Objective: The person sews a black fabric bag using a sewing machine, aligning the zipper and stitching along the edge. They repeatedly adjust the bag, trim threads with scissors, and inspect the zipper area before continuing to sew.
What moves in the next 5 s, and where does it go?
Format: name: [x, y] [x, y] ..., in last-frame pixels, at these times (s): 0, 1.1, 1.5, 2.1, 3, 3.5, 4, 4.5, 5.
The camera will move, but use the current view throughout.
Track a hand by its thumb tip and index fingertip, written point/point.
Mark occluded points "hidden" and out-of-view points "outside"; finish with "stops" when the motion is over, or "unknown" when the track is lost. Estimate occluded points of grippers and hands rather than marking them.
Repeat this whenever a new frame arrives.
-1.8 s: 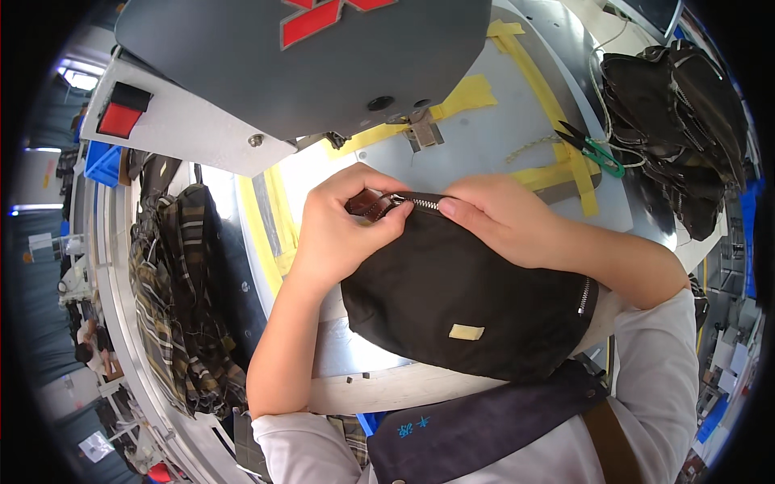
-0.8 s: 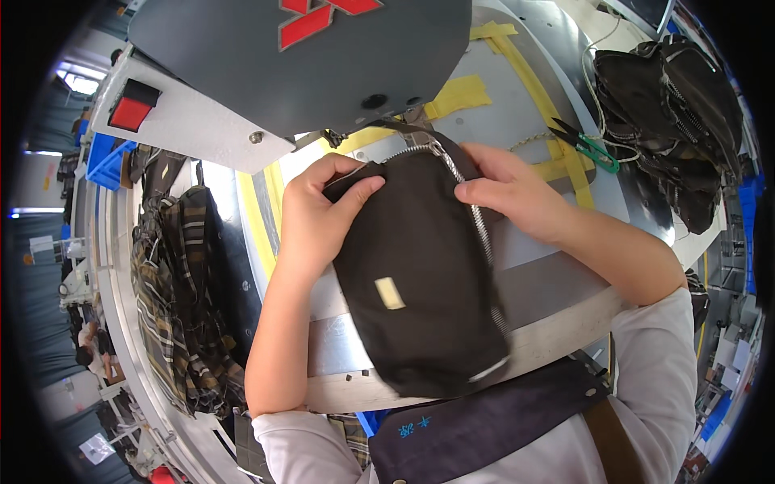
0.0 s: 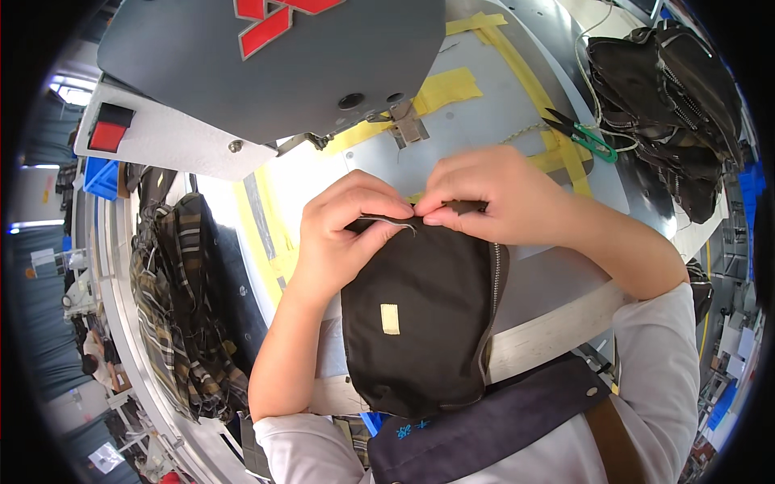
left hand: [397, 221]/[403, 209] [410, 218]/[414, 210] [408, 219]/[412, 210] [400, 214]/[399, 197] [419, 216]/[411, 204] [408, 208]/[404, 196] [404, 206]/[397, 193] [416, 223]/[414, 211] [405, 210]/[399, 202]
right hand: [436, 226]/[429, 209] [432, 204]/[434, 199] [427, 193]/[431, 190] [434, 208]/[427, 195] [428, 193]/[437, 197] [431, 201]/[437, 194] [439, 188]/[430, 182] [429, 194]/[433, 194] [436, 207]/[437, 199]

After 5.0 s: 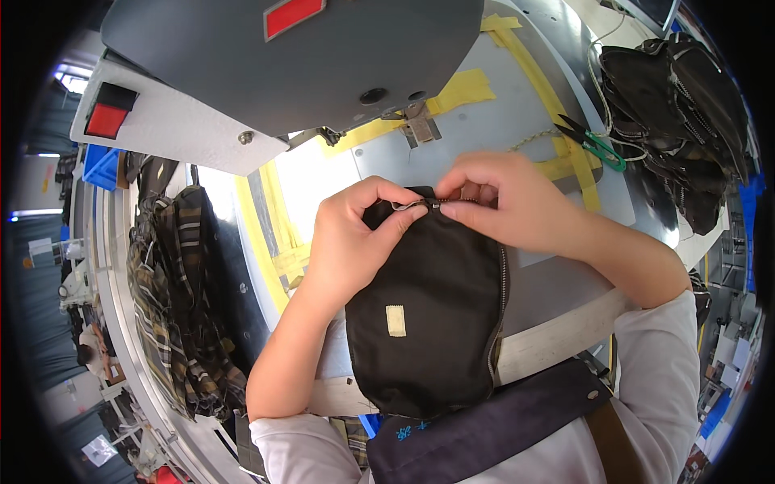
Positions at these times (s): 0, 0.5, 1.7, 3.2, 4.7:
black zippered fabric bag: [427, 305] [434, 303] [429, 308] [432, 302] [446, 255]
left hand: [414, 211]/[409, 202] [423, 214]/[424, 214] [418, 205]/[410, 198] [411, 191]/[403, 186] [411, 132]/[395, 123]
right hand: [447, 209]/[448, 201] [446, 199]/[447, 196] [442, 207]/[449, 201] [446, 192]/[448, 180] [446, 138]/[436, 138]

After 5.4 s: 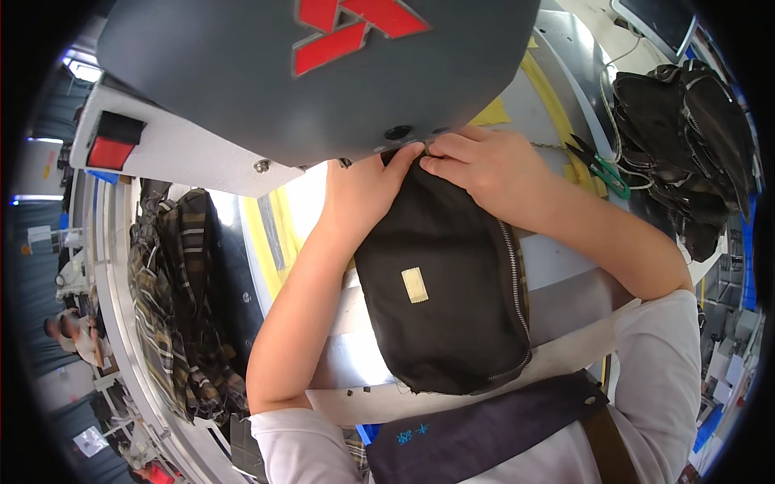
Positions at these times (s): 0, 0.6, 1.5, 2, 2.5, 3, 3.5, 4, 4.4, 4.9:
left hand: [416, 146]/[397, 134] [424, 201]/[422, 165] [426, 205]/[422, 167] [427, 205]/[426, 167] [428, 204]/[424, 167] [424, 207]/[424, 166] [424, 208]/[420, 166] [422, 210]/[418, 166] stops
right hand: [454, 174]/[439, 164] [455, 149]/[456, 140] [458, 149]/[450, 148] [455, 143]/[454, 139] [462, 152]/[453, 151] [466, 170]/[448, 152] stops

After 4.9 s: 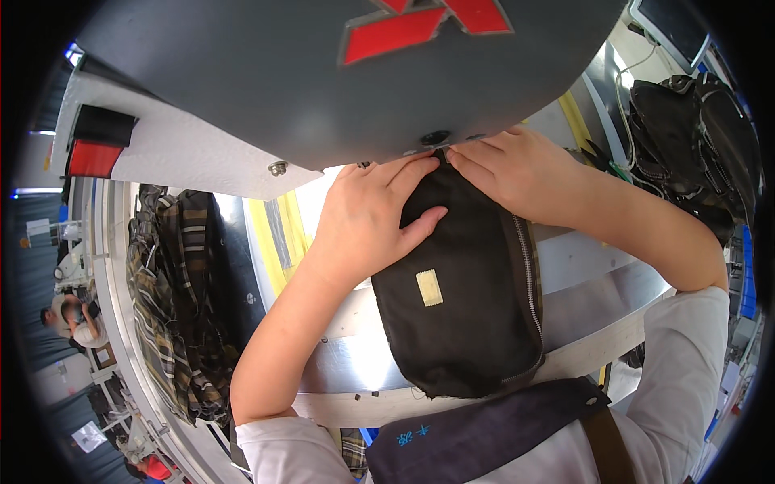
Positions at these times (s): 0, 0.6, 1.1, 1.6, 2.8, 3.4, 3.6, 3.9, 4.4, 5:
black zippered fabric bag: [459, 277] [457, 262] [458, 264] [465, 276] [462, 260] [459, 263] [444, 278] [433, 296] [443, 349] [443, 348]
green thread snips: [605, 163] [605, 163] [605, 163] [605, 163] [605, 163] [605, 163] [605, 163] [605, 163] [606, 193] [509, 206]
left hand: [428, 211]/[427, 166] [425, 193]/[419, 151] [427, 195]/[424, 153] [436, 212]/[434, 170] [428, 186]/[421, 151] [425, 194]/[420, 159] [414, 203]/[405, 170] [421, 192]/[401, 175] [448, 273]/[442, 257] [451, 271]/[444, 271]
right hand: [482, 177]/[460, 153] [477, 163]/[456, 138] [478, 165]/[459, 141] [489, 180]/[466, 156] [484, 164]/[460, 139] [480, 165]/[460, 143] [466, 176]/[456, 160] [473, 207]/[461, 195] [591, 201]/[594, 182] [493, 209]/[505, 194]

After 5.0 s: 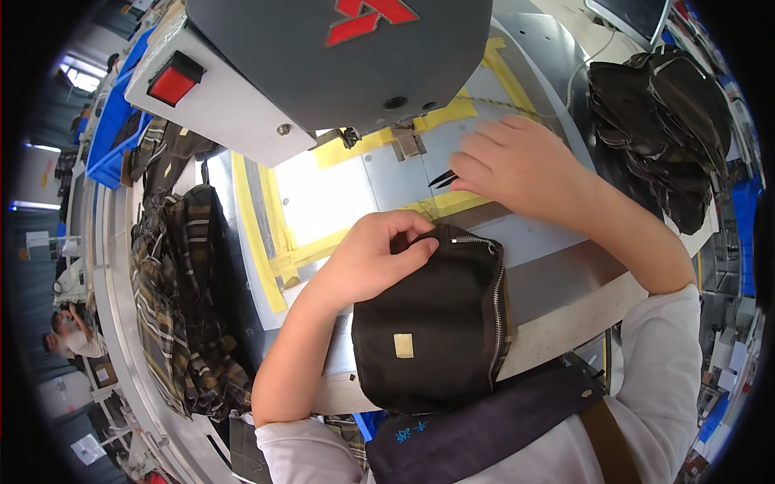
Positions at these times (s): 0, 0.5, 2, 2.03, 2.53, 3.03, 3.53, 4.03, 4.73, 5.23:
black zippered fabric bag: [431, 321] [429, 319] [441, 310] [441, 310] [435, 306] [439, 307] [423, 268] [429, 338] [435, 262] [483, 285]
green thread snips: [472, 171] [491, 137] [533, 116] stops
left hand: [433, 245]/[427, 248] [432, 253]/[418, 246] [434, 263]/[432, 262] [434, 262]/[432, 261] [425, 226]/[417, 204] [429, 238]/[423, 199] [313, 211]/[290, 194] [449, 293]/[439, 230] [363, 223]/[361, 211] [423, 198]/[421, 193]
right hand: [465, 185]/[474, 171] [466, 159]/[480, 144] [481, 265]/[478, 256] [481, 264]/[478, 255] [450, 213]/[444, 204] [444, 210]/[441, 209] [449, 237]/[430, 199] [462, 201]/[444, 177] [460, 179]/[461, 179] [455, 194]/[451, 182]

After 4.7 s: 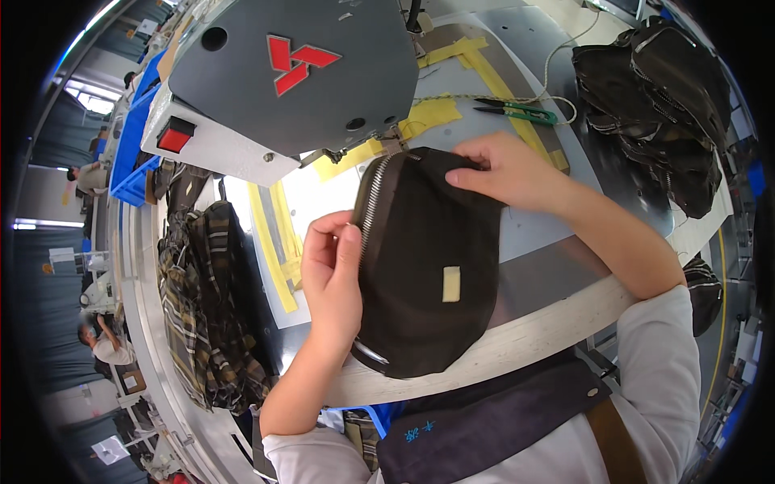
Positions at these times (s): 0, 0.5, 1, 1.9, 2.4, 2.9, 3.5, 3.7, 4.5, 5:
black zippered fabric bag: [426, 260] [473, 281] [459, 279] [454, 288] [450, 287] [458, 283] [460, 288] [471, 298] [455, 291] [459, 293]
left hand: [355, 228]/[353, 217] [413, 202]/[413, 196] [412, 210]/[412, 200] [406, 209]/[401, 205] [397, 204]/[393, 202] [404, 209]/[397, 201] [412, 221]/[414, 206] [429, 239]/[437, 231] [404, 227]/[400, 217] [411, 217]/[401, 208]
right hand: [447, 180]/[451, 180] [439, 196]/[436, 185] [426, 182]/[425, 177] [426, 211]/[418, 200] [433, 218]/[427, 212] [439, 203]/[435, 196] [432, 192]/[431, 176] [445, 206]/[448, 200] [432, 220]/[433, 212] [429, 217]/[433, 216]

